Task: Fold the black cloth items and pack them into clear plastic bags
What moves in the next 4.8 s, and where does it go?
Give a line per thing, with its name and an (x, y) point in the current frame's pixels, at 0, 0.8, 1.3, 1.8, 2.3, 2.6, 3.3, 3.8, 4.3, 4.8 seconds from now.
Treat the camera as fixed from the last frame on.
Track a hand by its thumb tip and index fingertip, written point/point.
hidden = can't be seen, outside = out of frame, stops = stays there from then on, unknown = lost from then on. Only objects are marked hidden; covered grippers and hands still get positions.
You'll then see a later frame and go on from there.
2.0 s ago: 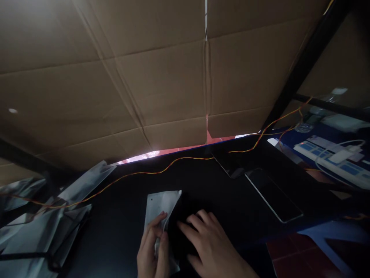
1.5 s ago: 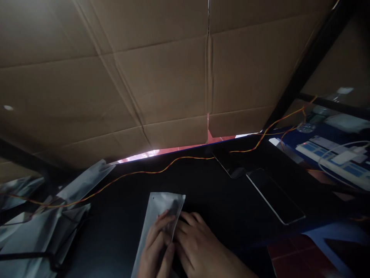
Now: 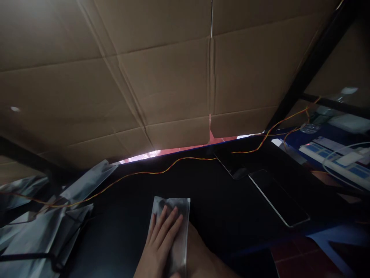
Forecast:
clear plastic zip bag: (172, 237) (172, 239) (175, 240) (175, 238) (181, 238) (184, 239) (185, 240) (185, 239) (178, 225) (117, 226)
black cloth: (173, 236) (172, 237) (174, 240) (175, 238) (181, 238) (184, 239) (186, 240) (186, 239) (178, 225) (117, 226)
left hand: (183, 277)/(180, 220) outside/(169, 219) (174, 263)/(173, 216) (186, 269)/(178, 212) (176, 221)/(180, 200) (192, 200)/(197, 202) (193, 201)/(196, 204) (184, 192)/(185, 198) (193, 220)/(184, 195) (120, 241)/(126, 216)
right hand: (160, 265)/(146, 235) (172, 266)/(158, 250) (189, 249)/(173, 222) (200, 249)/(191, 213) (207, 206)/(199, 198) (198, 197)/(196, 203) (196, 211)/(196, 211) (198, 229)/(203, 237) (211, 227)/(214, 241) (228, 213)/(231, 227)

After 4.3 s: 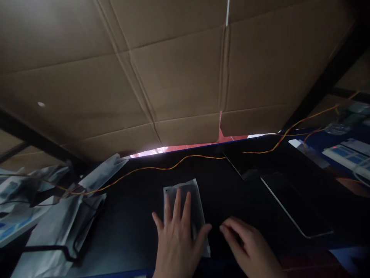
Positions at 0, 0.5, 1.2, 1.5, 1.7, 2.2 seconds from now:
clear plastic zip bag: (184, 220) (127, 215) (120, 224) stops
black cloth: (184, 220) (127, 215) (122, 222) stops
left hand: (200, 217)/(191, 192) (129, 230)/(135, 207) (194, 220)/(195, 197) (195, 219)/(195, 196) (197, 221)/(196, 198) (198, 222)/(196, 201)
right hand: (219, 227)/(220, 241) (238, 215)/(240, 229) (211, 217)/(205, 195) (211, 218)/(205, 195) (210, 220)/(205, 198) (210, 223)/(206, 201)

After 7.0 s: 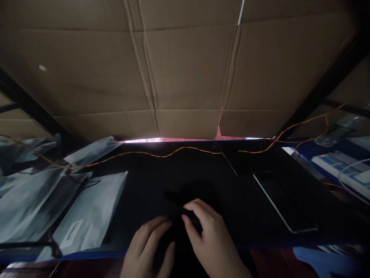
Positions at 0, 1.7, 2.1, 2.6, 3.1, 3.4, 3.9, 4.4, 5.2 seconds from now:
black cloth: (185, 220) (174, 212) (181, 220) (184, 213) (181, 214) (180, 214) (183, 212) stops
right hand: (189, 215)/(181, 211) (202, 201)/(196, 181) (215, 246)/(204, 193) (193, 197)/(197, 172) (199, 237)/(200, 193) (187, 191)/(182, 177) (188, 187)/(188, 170) (190, 183)/(188, 169) (209, 178)/(200, 180)

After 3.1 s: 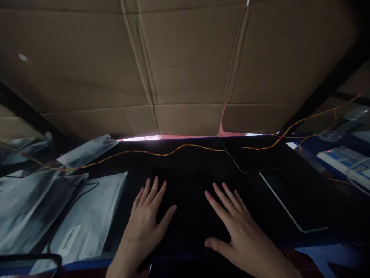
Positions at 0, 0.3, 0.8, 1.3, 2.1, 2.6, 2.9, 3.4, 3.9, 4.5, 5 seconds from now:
black cloth: (186, 216) (185, 217) (188, 214) (187, 212) (190, 212) (198, 212) (198, 213) (206, 211) (194, 213) (190, 208) (195, 210)
left hand: (170, 204)/(166, 182) (172, 208)/(176, 186) (175, 198)/(175, 178) (179, 186)/(177, 168) (167, 178)/(170, 180) (156, 261)/(171, 239) (155, 220)/(164, 204) (174, 220)/(181, 197) (175, 220)/(178, 199) (175, 219)/(178, 199) (168, 217)/(170, 197)
right hand: (206, 241)/(206, 194) (192, 192)/(186, 177) (192, 187)/(191, 169) (195, 183)/(191, 168) (215, 178)/(205, 180) (251, 235)/(241, 224) (244, 197)/(238, 190) (256, 199)/(262, 193) (214, 215)/(208, 205) (216, 197)/(208, 179) (233, 194)/(239, 197)

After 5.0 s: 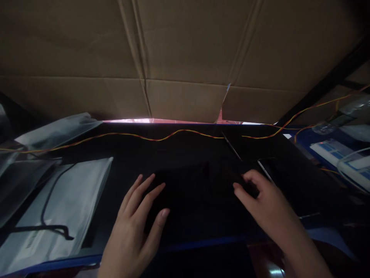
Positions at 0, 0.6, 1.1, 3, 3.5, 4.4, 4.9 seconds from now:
clear plastic zip bag: (62, 210) (62, 210) (62, 210) (143, 220) (151, 211) (152, 203) (157, 219)
black cloth: (194, 199) (192, 198) (193, 200) (200, 207) (215, 232) (186, 222) (169, 226)
left hand: (162, 208)/(165, 186) (162, 205)/(165, 184) (178, 208)/(188, 182) (137, 208)/(140, 201) (159, 200)/(159, 200) (169, 213)/(178, 187) (169, 231)/(169, 185)
right hand: (235, 182)/(240, 186) (219, 194)/(207, 188) (207, 191)/(198, 177) (182, 229)/(169, 223) (229, 252)/(215, 227) (175, 223)/(160, 204) (152, 228)/(136, 222)

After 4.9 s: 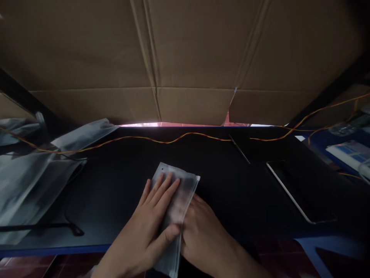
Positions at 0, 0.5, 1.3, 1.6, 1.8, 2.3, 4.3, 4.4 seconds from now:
clear plastic zip bag: (169, 215) (170, 217) (171, 224) (172, 224) (173, 220) (184, 220) hidden (129, 180)
black cloth: (180, 220) (177, 222) (172, 224) (173, 224) (174, 220) (184, 219) hidden (129, 179)
left hand: (180, 224)/(180, 183) (172, 219)/(182, 188) (186, 236)/(183, 188) (191, 249)/(187, 191) (188, 248)/(183, 190) (199, 177)/(202, 174) unknown

